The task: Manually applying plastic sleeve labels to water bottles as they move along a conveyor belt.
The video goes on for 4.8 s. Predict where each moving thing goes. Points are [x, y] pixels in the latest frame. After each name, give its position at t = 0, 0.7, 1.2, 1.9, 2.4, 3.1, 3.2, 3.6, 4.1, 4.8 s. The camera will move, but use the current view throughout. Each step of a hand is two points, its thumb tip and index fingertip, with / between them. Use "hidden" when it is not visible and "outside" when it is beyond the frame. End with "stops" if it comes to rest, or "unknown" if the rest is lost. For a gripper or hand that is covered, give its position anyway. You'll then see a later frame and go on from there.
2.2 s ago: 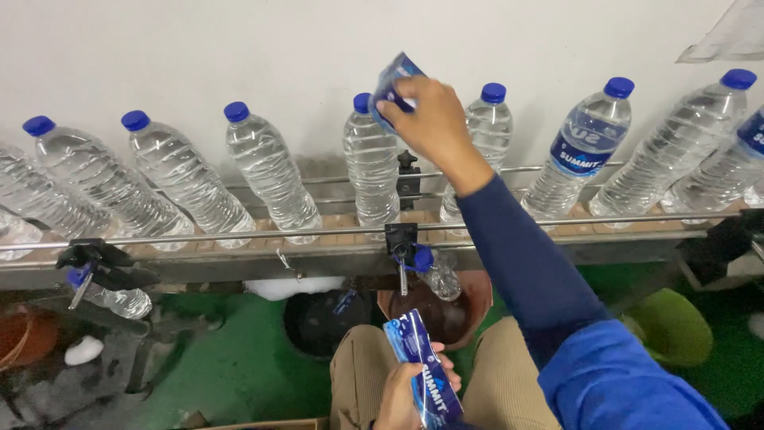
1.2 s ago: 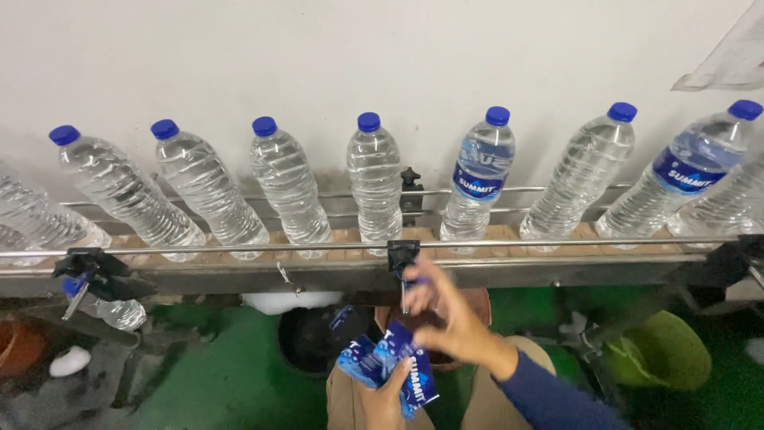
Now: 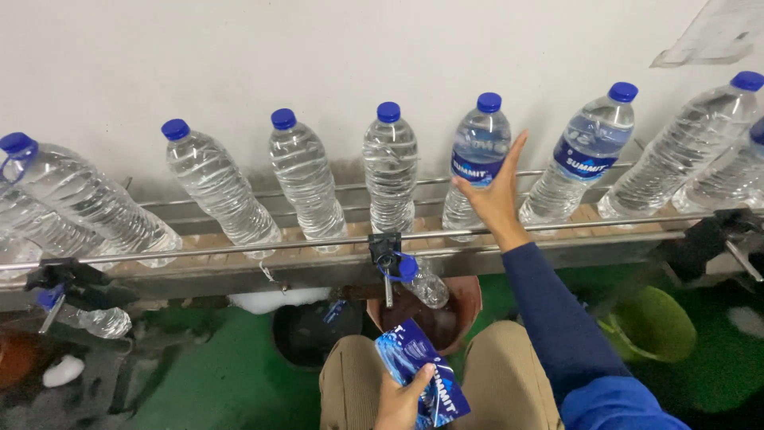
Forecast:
stack of blue sleeve labels: [421, 373] [397, 366] [425, 376] [396, 362] [377, 354] [437, 381] [437, 382] [410, 366] [411, 370] [425, 378]
blue Summit sleeve label: [479, 161] [745, 136] [745, 136] [745, 136] [745, 136] [745, 136] [745, 136] hidden hidden hidden
blue Summit sleeve label: hidden [405, 302] [428, 124] [694, 141] stops
blue Summit sleeve label: hidden hidden hidden hidden [438, 339] [568, 115] [576, 121] [607, 151] stops
blue Summit sleeve label: hidden hidden hidden hidden hidden hidden hidden hidden [506, 168] [555, 119]
left hand: [429, 360]/[415, 351] [397, 356]/[408, 348] [432, 368]/[446, 364] [410, 351]/[395, 346] [404, 345]/[398, 344] [444, 371]/[436, 355] [445, 372]/[428, 350] [427, 358]/[410, 355] [415, 352]/[424, 342] [425, 382]/[447, 366]
right hand: [451, 176]/[530, 132] [419, 282]/[418, 289] [405, 128]/[431, 71] [419, 338]/[425, 256] [467, 344]/[468, 348] [545, 125]/[629, 63] [547, 125]/[657, 80] [483, 263]/[527, 206] [489, 184]/[491, 185] [534, 133]/[561, 68]

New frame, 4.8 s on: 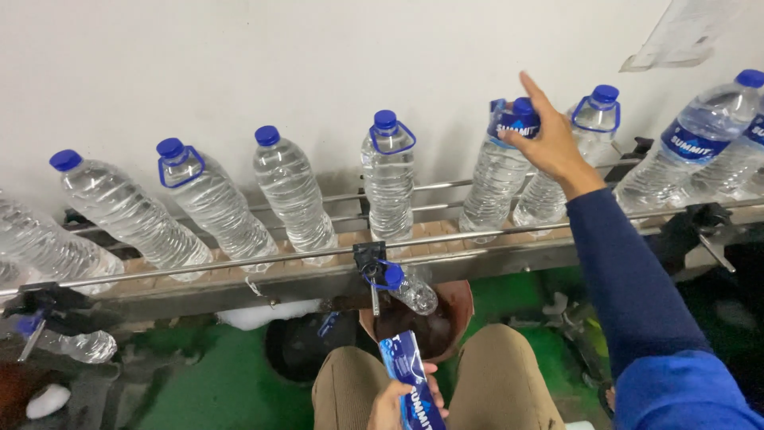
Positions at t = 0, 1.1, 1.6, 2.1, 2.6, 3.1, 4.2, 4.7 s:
stack of blue sleeve labels: [412, 382] [357, 367] [437, 393] [430, 384] [414, 377] [379, 361] [426, 387] [378, 368]
blue Summit sleeve label: [513, 123] [625, 137] [625, 137] [625, 137] [625, 137] hidden hidden hidden
blue Summit sleeve label: hidden [407, 359] [473, 110] [506, 136] [547, 142] [723, 131] stops
blue Summit sleeve label: hidden hidden hidden hidden hidden [430, 329] [558, 151] [614, 142]
left hand: [412, 386]/[434, 368] [391, 355]/[382, 356] [445, 397]/[465, 389] [440, 376]/[426, 361] [428, 367]/[411, 356] [406, 346]/[398, 345] [439, 374]/[421, 360] [398, 361]/[394, 352]
right hand: [501, 136]/[521, 73] [419, 353]/[413, 340] [461, 113]/[477, 116] [483, 148]/[566, 89] [516, 160]/[612, 116] [453, 346]/[454, 348] [525, 159]/[616, 134] [444, 346]/[442, 346]

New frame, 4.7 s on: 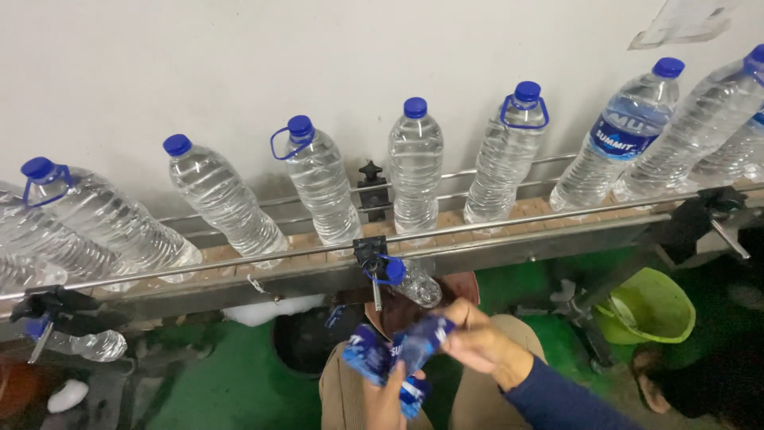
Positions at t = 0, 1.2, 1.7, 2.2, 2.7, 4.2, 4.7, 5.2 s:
stack of blue sleeve labels: [382, 364] [409, 373] [403, 366] [416, 380] [404, 373] [406, 377] [345, 368] [430, 405]
blue Summit sleeve label: [424, 339] [527, 148] [527, 148] [527, 148] [527, 148] hidden hidden hidden
blue Summit sleeve label: hidden hidden [298, 232] [410, 126] [618, 142] stops
blue Summit sleeve label: hidden hidden hidden hidden hidden [460, 153] [732, 111] [732, 111]
blue Summit sleeve label: hidden hidden hidden hidden hidden hidden [390, 366] [357, 117]
left hand: [401, 358]/[398, 348] [426, 365]/[407, 349] [400, 357]/[421, 343] [425, 370]/[434, 368] [414, 362]/[395, 350] [418, 367]/[412, 355] [379, 357]/[369, 364] [429, 417]/[450, 406]
right hand: [445, 346]/[444, 345] [466, 216]/[548, 163] [413, 204]/[412, 207] [430, 131]/[470, 67] [449, 197]/[529, 150] [444, 165]/[518, 113] [395, 364]/[398, 358] [382, 104]/[381, 102]

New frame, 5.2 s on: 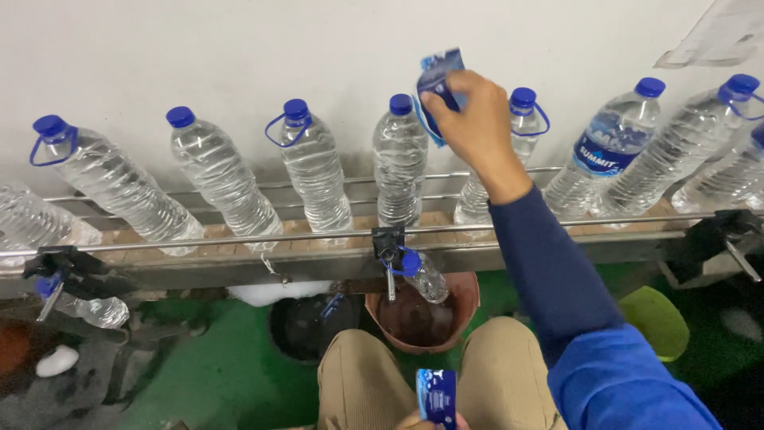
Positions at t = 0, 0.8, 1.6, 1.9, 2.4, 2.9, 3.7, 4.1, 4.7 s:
stack of blue sleeve labels: [437, 398] [428, 375] [417, 364] [356, 343] [428, 372] [419, 369] [392, 366] [407, 383] [401, 371]
blue Summit sleeve label: [438, 96] [620, 133] [620, 133] [620, 133] [620, 133] [620, 133] hidden hidden hidden
blue Summit sleeve label: hidden hidden hidden [435, 341] [476, 113] [532, 146] [575, 167] [575, 167] hidden
blue Summit sleeve label: hidden hidden hidden hidden hidden hidden [407, 213] [411, 124] [472, 155]
left hand: [436, 410]/[456, 401] [430, 368]/[447, 368] [431, 358]/[419, 350] [390, 340]/[365, 335] [430, 359]/[443, 355] [431, 357]/[417, 342] [388, 360]/[408, 345] [407, 372]/[418, 360] [408, 358]/[403, 350]
right hand: [427, 93]/[425, 91] [537, 115]/[551, 79] [546, 179]/[605, 137] [428, 368]/[421, 361] [459, 117]/[473, 81] [498, 162]/[586, 127] [405, 204]/[406, 212] [391, 121]/[420, 73] [432, 204]/[513, 160]

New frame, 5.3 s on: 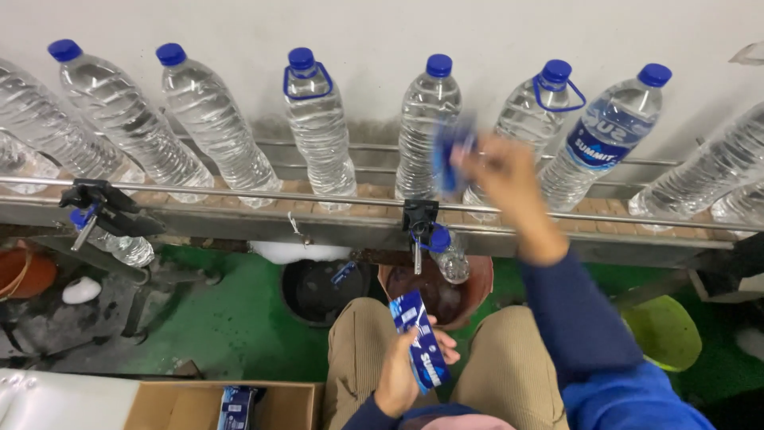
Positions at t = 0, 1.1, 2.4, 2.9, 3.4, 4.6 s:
stack of blue sleeve labels: hidden hidden hidden hidden [254, 377] [440, 301]
blue Summit sleeve label: [454, 155] outside outside outside outside hidden
blue Summit sleeve label: hidden hidden [498, 103] [569, 118] [624, 132] outside
right hand: [452, 156]/[454, 167] [429, 313]/[440, 264] [465, 100]/[560, 25] [514, 131]/[649, 80] [578, 148]/[713, 103] [460, 332]/[474, 288]

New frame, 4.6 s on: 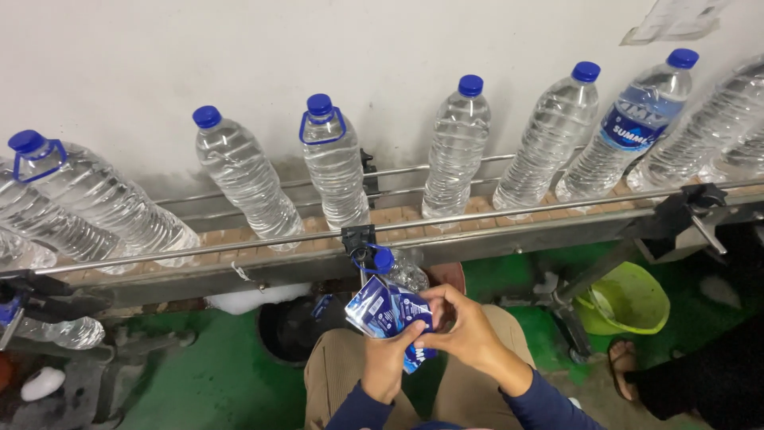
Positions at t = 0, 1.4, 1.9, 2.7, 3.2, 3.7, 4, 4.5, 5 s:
stack of blue sleeve labels: [390, 318] [392, 259] [363, 307] [353, 338] [368, 342] [377, 325] [382, 323] [390, 305] [416, 336]
blue Summit sleeve label: hidden [375, 319] [411, 322] [338, 102] [364, 118] [446, 112] [463, 146] [519, 138] [519, 138]
blue Summit sleeve label: hidden hidden hidden hidden hidden hidden hidden [423, 267] [449, 108]
left hand: [422, 323]/[404, 301] [405, 267]/[410, 257] [401, 322]/[389, 296] [353, 331]/[367, 309] [376, 338]/[367, 319] [394, 326]/[378, 309] [397, 322]/[381, 303] [407, 298]/[411, 298] [425, 329]/[423, 310]
right hand: [413, 344]/[419, 299] [369, 385]/[380, 324] [413, 304]/[413, 303] [343, 100]/[352, 97] [358, 135]/[379, 66] [422, 118]/[515, 72] [435, 164]/[519, 127] [449, 252]/[446, 244] [445, 117]/[466, 53]

